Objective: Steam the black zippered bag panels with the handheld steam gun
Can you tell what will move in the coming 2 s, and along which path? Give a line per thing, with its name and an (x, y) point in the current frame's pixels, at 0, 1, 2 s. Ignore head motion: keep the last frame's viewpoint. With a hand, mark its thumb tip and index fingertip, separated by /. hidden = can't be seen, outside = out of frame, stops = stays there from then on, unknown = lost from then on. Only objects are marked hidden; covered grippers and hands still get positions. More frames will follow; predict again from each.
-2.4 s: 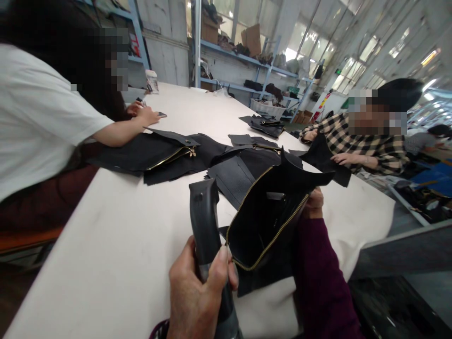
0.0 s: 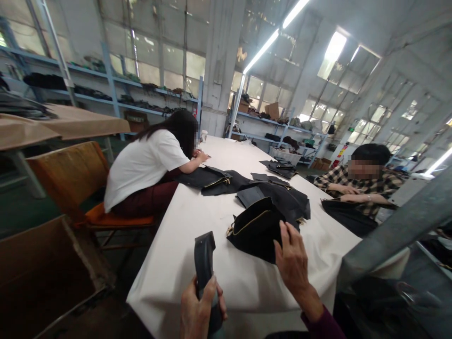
black handheld steam gun: (206, 275) (217, 272) (228, 269)
black bag panel with gold zipper: (260, 231) (269, 230) (272, 235)
left hand: (219, 275)/(217, 282) (226, 273)/(227, 289) (239, 274)/(239, 278)
right hand: (277, 241)/(280, 223) (276, 243)/(269, 245) (289, 240)/(287, 242)

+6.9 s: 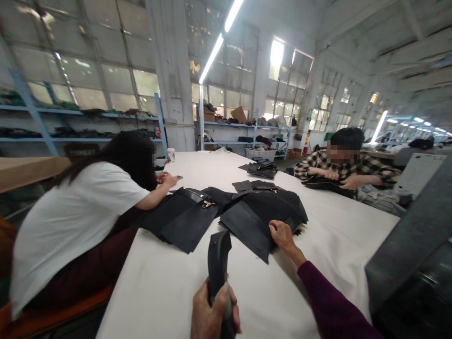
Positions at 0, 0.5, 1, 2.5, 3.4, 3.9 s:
black handheld steam gun: (218, 273) (230, 285) (238, 291) (224, 288) (222, 288) (228, 287)
black bag panel with gold zipper: (261, 219) (263, 219) (241, 230) (230, 234) stops
left hand: (228, 278)/(231, 281) (239, 285)/(240, 299) (246, 289)/(247, 308) (232, 280)/(234, 296) (232, 281)/(233, 297) (235, 276)/(236, 291)
right hand: (272, 226)/(269, 227) (263, 241)/(263, 237) (253, 256)/(250, 259) (241, 260)/(242, 263) (238, 257)/(243, 259) (242, 266)/(238, 258)

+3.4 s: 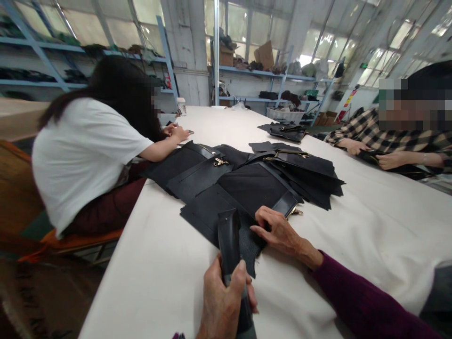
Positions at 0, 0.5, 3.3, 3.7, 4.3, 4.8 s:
black bag panel with gold zipper: (244, 198) (243, 196) (247, 201) (239, 199) (229, 198) (223, 209)
right hand: (253, 225)/(259, 228) (258, 236)/(253, 226) (294, 197)/(293, 201) (280, 197)/(284, 204) (277, 198)/(286, 200) (270, 210)/(272, 214)

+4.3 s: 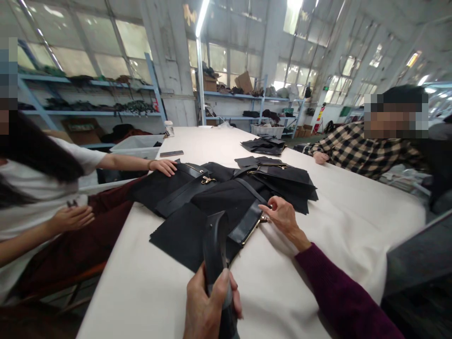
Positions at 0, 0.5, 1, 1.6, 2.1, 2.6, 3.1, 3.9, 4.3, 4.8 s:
black handheld steam gun: (215, 263) (217, 264) (221, 260) (210, 257) (214, 259) (202, 259) (195, 260) (198, 264) (197, 264) (202, 260)
black bag panel with gold zipper: (215, 213) (210, 224) (220, 206) (257, 179) (251, 188) (247, 193) (241, 202) (240, 202) (239, 201) (234, 207)
left hand: (229, 263)/(231, 282) (231, 265)/(232, 282) (234, 266)/(233, 279) (223, 260)/(226, 277) (229, 260)/(228, 274) (214, 254)/(217, 270) (207, 254)/(212, 272) (208, 251)/(212, 266) (205, 251)/(211, 266) (212, 252)/(216, 269)
right hand: (259, 209)/(267, 209) (252, 220)/(256, 224) (252, 209)/(261, 218) (276, 200)/(276, 209) (266, 211)/(268, 225) (262, 221)/(273, 238) (262, 214)/(273, 229) (260, 219)/(273, 236) (260, 215)/(271, 228) (256, 218)/(266, 228)

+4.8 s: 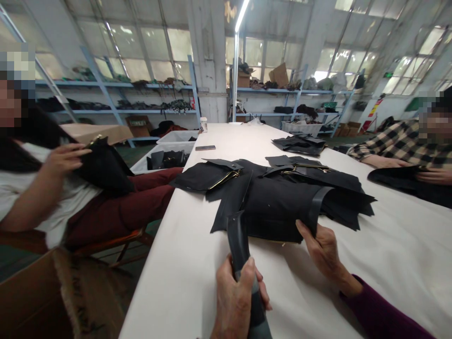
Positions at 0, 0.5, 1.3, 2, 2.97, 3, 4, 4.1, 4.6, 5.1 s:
black handheld steam gun: (241, 258) (232, 261) (235, 264) (234, 263) (251, 260) (250, 260) (231, 263) (229, 267) (246, 278) (263, 284)
black bag panel with gold zipper: (272, 209) (280, 197) (279, 201) (285, 201) (276, 208) (276, 208) (272, 211) (272, 215) stops
left hand: (252, 253)/(255, 272) (243, 249)/(246, 268) (251, 259)/(251, 271) (249, 254)/(251, 271) (267, 269)/(266, 282) (267, 268)/(265, 282) (247, 258)/(249, 278) (245, 259)/(247, 277) (258, 265)/(260, 284) (277, 281)/(277, 302)
right hand: (298, 225)/(309, 239) (317, 206)/(324, 198) (271, 235)/(260, 220) (291, 215)/(279, 211) (290, 223)/(287, 228) (290, 223)/(287, 227) (298, 228)/(288, 232) (297, 234)/(287, 239) (300, 239)/(285, 237) (295, 254)/(288, 254)

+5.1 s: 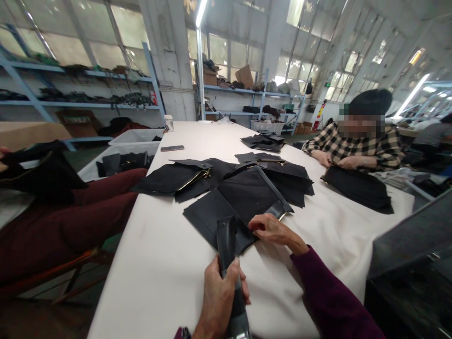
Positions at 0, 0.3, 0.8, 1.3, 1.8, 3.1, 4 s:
black handheld steam gun: (228, 260) (234, 259) (225, 253) (222, 247) (237, 256) (238, 254) (249, 259)
black bag panel with gold zipper: (239, 204) (239, 203) (238, 205) (239, 208) (219, 219) stops
left hand: (239, 255)/(240, 271) (245, 258)/(245, 275) (236, 252)/(237, 267) (236, 251)/(236, 269) (250, 261)/(249, 279) (249, 261)/(250, 279) (262, 271)/(260, 284)
right hand: (256, 233)/(251, 234) (258, 229)/(252, 232) (254, 224)/(256, 229) (277, 198)/(277, 202) (257, 207)/(257, 215) (254, 214)/(265, 223) (254, 209)/(262, 221)

